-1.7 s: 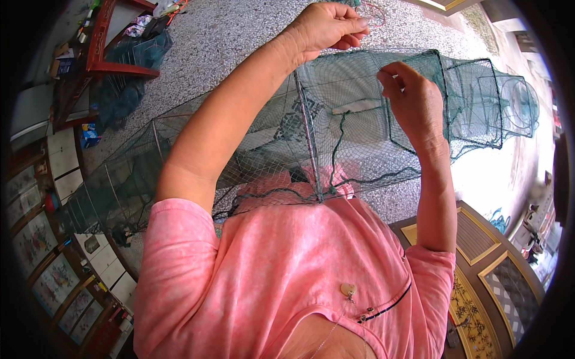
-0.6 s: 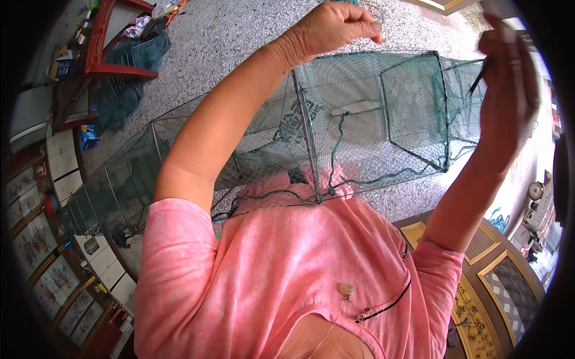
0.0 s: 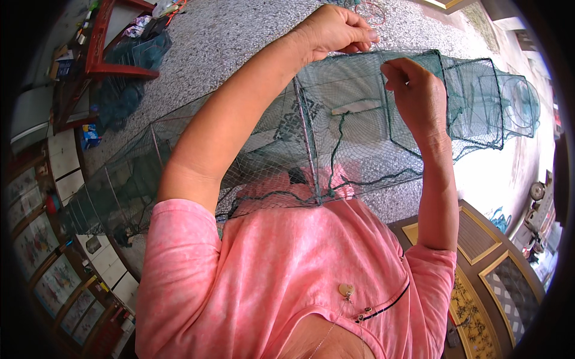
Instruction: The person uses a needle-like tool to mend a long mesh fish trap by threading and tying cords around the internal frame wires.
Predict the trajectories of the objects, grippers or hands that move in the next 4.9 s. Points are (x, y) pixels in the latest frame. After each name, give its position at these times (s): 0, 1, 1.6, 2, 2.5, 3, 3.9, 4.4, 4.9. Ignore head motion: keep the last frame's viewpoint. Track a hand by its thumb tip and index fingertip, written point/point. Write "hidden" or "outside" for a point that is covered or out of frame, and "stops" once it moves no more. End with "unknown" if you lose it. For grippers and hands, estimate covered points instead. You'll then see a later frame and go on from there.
thin dark netting needle: (384, 79) (478, 80) (394, 75) (393, 68) (432, 24) (417, 43) (402, 61) (401, 39) hidden
left hand: (372, 33)/(372, 39) (390, 41)/(391, 43) (383, 33)/(381, 38) (387, 30)/(388, 33) (390, 29)/(391, 31) (406, 51)/(401, 55) (391, 32)/(390, 36) (385, 13)/(387, 20) (406, 31)/(405, 37)
right hand: (387, 69)/(389, 72) (488, 47)/(478, 34) (399, 71)/(398, 72) (396, 58)/(397, 57) (468, 11)/outside (490, 97)/(483, 96) (407, 63)/(404, 53) (403, 28)/(400, 23) unknown

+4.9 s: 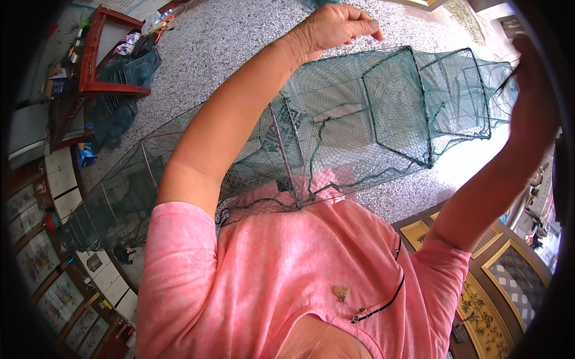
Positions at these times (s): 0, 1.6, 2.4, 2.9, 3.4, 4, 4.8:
thin dark netting needle: hidden (502, 71) (386, 58) (390, 50) (493, 37) (440, 47) (393, 63)
left hand: (379, 31)/(379, 38) (382, 28)/(384, 35) (379, 34)/(380, 40) (374, 11)/(378, 19) (387, 34)/(388, 37) (385, 21)/(384, 25) (389, 19)/(389, 26)

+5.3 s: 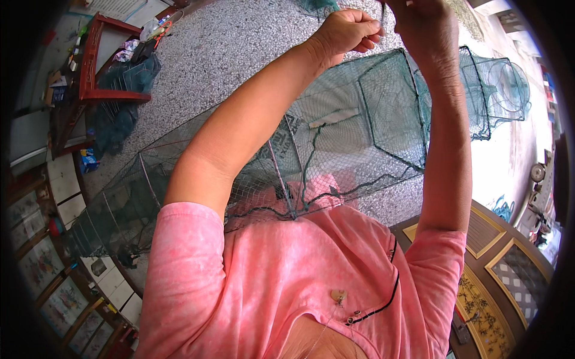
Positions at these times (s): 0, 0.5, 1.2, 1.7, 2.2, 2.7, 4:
thin dark netting needle: (383, 11) hidden hidden (393, 70) (426, 14) hidden hidden
left hand: (381, 26)/(381, 32) (395, 40)/(397, 47) (391, 33)/(391, 37) (389, 19)/(391, 27) (389, 35)/(392, 37) (395, 37)/(396, 42) (394, 44)/(394, 42)

